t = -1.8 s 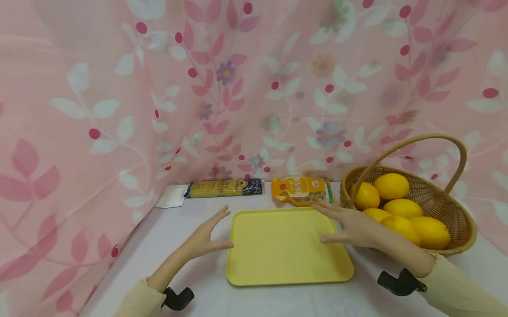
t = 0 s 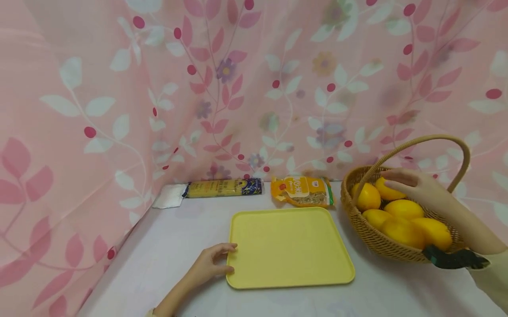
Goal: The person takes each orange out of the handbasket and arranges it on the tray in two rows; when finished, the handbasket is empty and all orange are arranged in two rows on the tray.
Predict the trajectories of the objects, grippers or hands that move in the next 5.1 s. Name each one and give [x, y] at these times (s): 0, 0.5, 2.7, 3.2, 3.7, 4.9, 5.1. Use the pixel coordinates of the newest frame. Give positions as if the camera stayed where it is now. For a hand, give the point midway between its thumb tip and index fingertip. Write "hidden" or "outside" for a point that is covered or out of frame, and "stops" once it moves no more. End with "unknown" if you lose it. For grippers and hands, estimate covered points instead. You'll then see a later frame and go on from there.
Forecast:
orange: [390, 188] [390, 188] [394, 184] hidden hidden [382, 170] [388, 169]
right hand: [384, 179] [373, 162] [358, 190] unknown

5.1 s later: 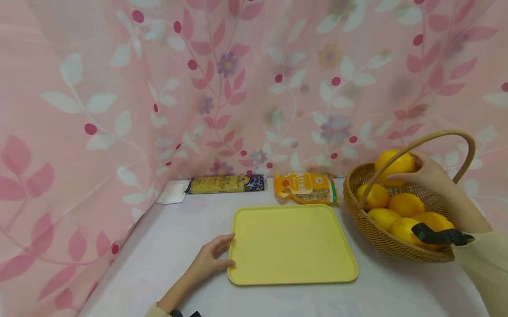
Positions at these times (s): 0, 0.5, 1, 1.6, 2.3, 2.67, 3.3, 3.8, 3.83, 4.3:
orange: [395, 167] [408, 174] [406, 181] [404, 193] [342, 189] [319, 190] [292, 188] [275, 189] [274, 190] [259, 196]
right hand: [396, 164] [413, 168] unknown

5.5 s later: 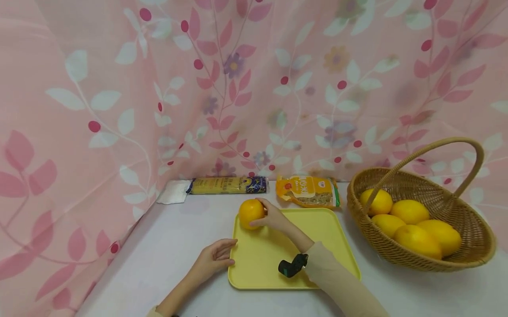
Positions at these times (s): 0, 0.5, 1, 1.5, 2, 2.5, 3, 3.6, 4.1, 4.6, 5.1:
right hand: [251, 211] [253, 213] [269, 206] [286, 207] [342, 192] [395, 174] [403, 175] [393, 163] [386, 167] [381, 170] [375, 178]

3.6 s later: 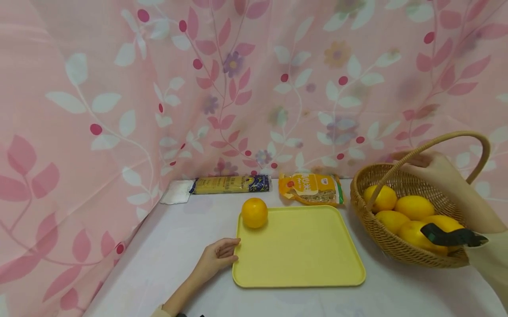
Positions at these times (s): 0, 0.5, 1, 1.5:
right hand: [397, 160] [389, 163] [384, 167] [378, 175]

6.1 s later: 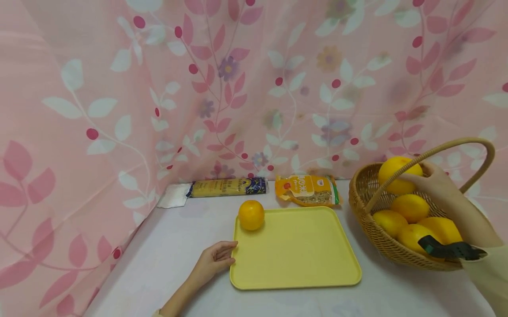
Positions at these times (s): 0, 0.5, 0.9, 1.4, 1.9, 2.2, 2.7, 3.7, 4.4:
orange: hidden hidden [428, 192] [413, 199] [343, 205] [324, 199] [303, 199] [287, 208] [286, 210]

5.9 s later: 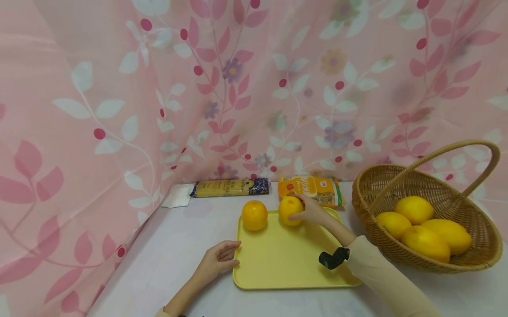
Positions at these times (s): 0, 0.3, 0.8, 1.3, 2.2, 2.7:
right hand: [289, 206] [293, 205] [300, 201] [327, 188] [398, 183] [419, 176]

